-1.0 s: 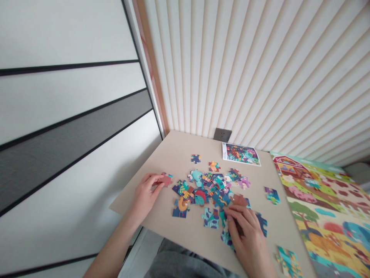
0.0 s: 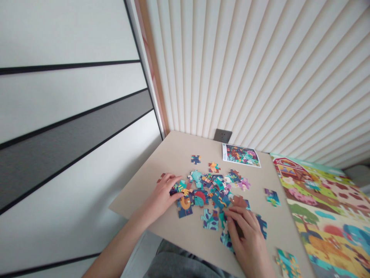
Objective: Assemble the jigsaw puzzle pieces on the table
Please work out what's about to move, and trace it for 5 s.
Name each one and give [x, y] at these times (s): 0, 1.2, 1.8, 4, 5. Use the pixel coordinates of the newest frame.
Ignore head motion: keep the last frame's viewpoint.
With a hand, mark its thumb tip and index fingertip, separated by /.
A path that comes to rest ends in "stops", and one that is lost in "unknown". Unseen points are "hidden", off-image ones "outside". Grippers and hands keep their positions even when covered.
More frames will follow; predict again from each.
dark blue puzzle piece: hidden [219, 202] [229, 209] [234, 200] [268, 203]
left hand: [181, 193]/[184, 179] [211, 193]/[212, 202] [222, 202]/[222, 212] [225, 195]/[227, 193] [221, 196]/[227, 191]
right hand: [230, 221]/[225, 215] [229, 224]/[231, 204] [232, 224]/[236, 204] unknown

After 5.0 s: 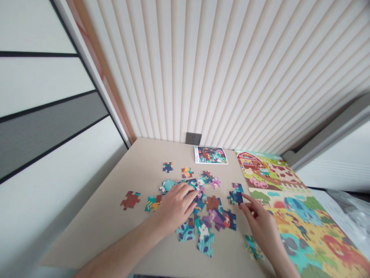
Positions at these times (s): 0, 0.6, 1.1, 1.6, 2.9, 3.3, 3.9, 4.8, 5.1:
dark blue puzzle piece: [235, 197] [236, 205] stops
teal and white puzzle piece: hidden hidden [191, 193] [193, 193] [178, 179] [183, 187] [149, 169] hidden hidden
purple puzzle piece: [216, 219] [216, 219] [216, 219] [216, 219] [226, 199] [214, 205] [198, 187] [149, 170] [149, 170]
left hand: [195, 202]/[200, 195] [192, 199]/[196, 188] [195, 202]/[196, 182] [196, 201]/[196, 184] [183, 185]/[180, 175] [186, 194]/[188, 180] [153, 174]/[152, 166] [125, 212]/[137, 193] [128, 203]/[136, 186]
right hand: [243, 204]/[243, 195] [230, 192]/[227, 188] [237, 209]/[231, 196] [239, 210]/[235, 198] [228, 206]/[223, 190] [214, 212]/[211, 197] [198, 193]/[195, 180] [168, 172]/[165, 164] [164, 168]/[162, 156]

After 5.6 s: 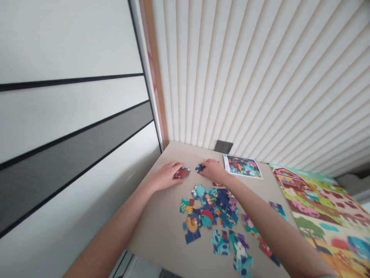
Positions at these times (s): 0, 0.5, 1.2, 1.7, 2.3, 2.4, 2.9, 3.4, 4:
navy puzzle piece with orange edge: [200, 168] [187, 168] stops
green and yellow puzzle piece: [187, 206] [187, 206] [182, 190] [197, 186] [187, 178] [187, 178] [187, 186] [168, 186] [165, 173]
light turquoise puzzle piece: [199, 192] [199, 192] [193, 185] [182, 180] [180, 181] [178, 180] [175, 178] [179, 189] [178, 189]
left hand: [182, 180]/[185, 166] [180, 173]/[179, 160] [179, 195]/[184, 181] [179, 186]/[183, 171] [177, 185]/[180, 174] [175, 185]/[178, 174] [171, 182]/[175, 172] [170, 178]/[171, 177] [164, 170]/[167, 167]
right hand: [201, 172]/[200, 165] [188, 175]/[188, 166] [193, 192]/[190, 175] [194, 192]/[194, 178] [189, 183]/[185, 168] [188, 182]/[183, 168] [191, 193]/[183, 180] [187, 192]/[178, 184] [188, 187]/[181, 176]

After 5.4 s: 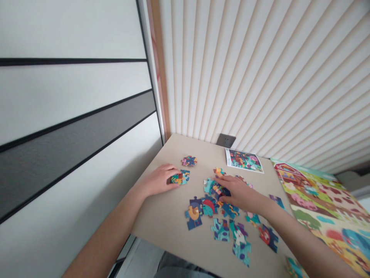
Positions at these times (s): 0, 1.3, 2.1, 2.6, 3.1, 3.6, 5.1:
navy puzzle piece with orange curl: [194, 215] [189, 205] [192, 205] [191, 205] [183, 169] stops
teal puzzle piece with red arc: [209, 206] [209, 206] [209, 207] [215, 189] [216, 207] [217, 219] [195, 218]
left hand: [180, 185]/[183, 175] [185, 215]/[192, 196] [193, 213]/[197, 197] [190, 213]/[197, 195] [185, 175]/[188, 162] [207, 222]/[215, 206] [188, 224]/[192, 205]
right hand: [221, 198]/[212, 179] [197, 179]/[194, 171] [215, 216]/[207, 203] [221, 194]/[213, 177] [226, 212]/[214, 196] [226, 223]/[215, 197] [212, 214]/[206, 201]

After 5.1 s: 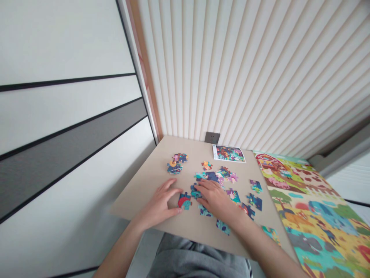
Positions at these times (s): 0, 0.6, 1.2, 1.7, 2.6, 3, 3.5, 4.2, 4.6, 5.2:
blue puzzle piece with coral spots: [196, 192] [191, 181] [175, 159] stops
blue and green puzzle piece: hidden hidden [197, 189] [197, 186] [196, 177] [196, 178] [196, 179] [191, 180] stops
left hand: [179, 209]/[182, 192] [185, 181]/[186, 175] [172, 160]/[173, 157] [172, 162]/[175, 160] [189, 179]/[196, 171] [188, 176]/[194, 172] [190, 185]/[195, 172] [188, 185]/[191, 175] [188, 188]/[192, 179] [204, 213]/[210, 199]
right hand: [200, 198]/[194, 188] [196, 193]/[193, 174] [199, 196]/[195, 182] [200, 193]/[196, 179] [203, 184]/[200, 175] [202, 186]/[199, 177] [202, 186]/[201, 176] [221, 198]/[216, 193] [228, 223]/[222, 214] [229, 236]/[228, 217]

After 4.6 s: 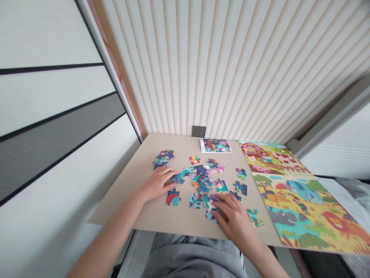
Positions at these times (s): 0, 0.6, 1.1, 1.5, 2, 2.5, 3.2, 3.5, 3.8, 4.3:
turquoise puzzle piece with blue leaf: [212, 215] [212, 213] [222, 213] [235, 203] [220, 223] [222, 224] [227, 224] stops
turquoise patterned puzzle piece: [196, 201] [196, 201] [198, 210] [198, 212] [198, 214] [197, 214] hidden hidden hidden hidden
navy puzzle piece with red figure: [235, 197] [235, 197] [235, 197] [235, 197] [235, 197] [235, 197] [235, 197] [235, 198] [233, 199] [236, 205]
left hand: [176, 184]/[179, 175] [192, 207]/[198, 191] [194, 218]/[201, 203] [194, 219]/[201, 205] [193, 219]/[201, 206] [196, 219]/[203, 206] [215, 211]/[216, 201] [217, 212]/[218, 202] [209, 205]/[214, 203] [210, 208]/[215, 206]
right hand: [216, 211]/[210, 204] [218, 223]/[216, 206] [230, 221]/[226, 204] [242, 216]/[239, 204] [229, 225]/[220, 214] [228, 219]/[222, 211] [240, 215]/[233, 205] [241, 213]/[236, 205] [240, 207]/[236, 197] [247, 207]/[241, 198]

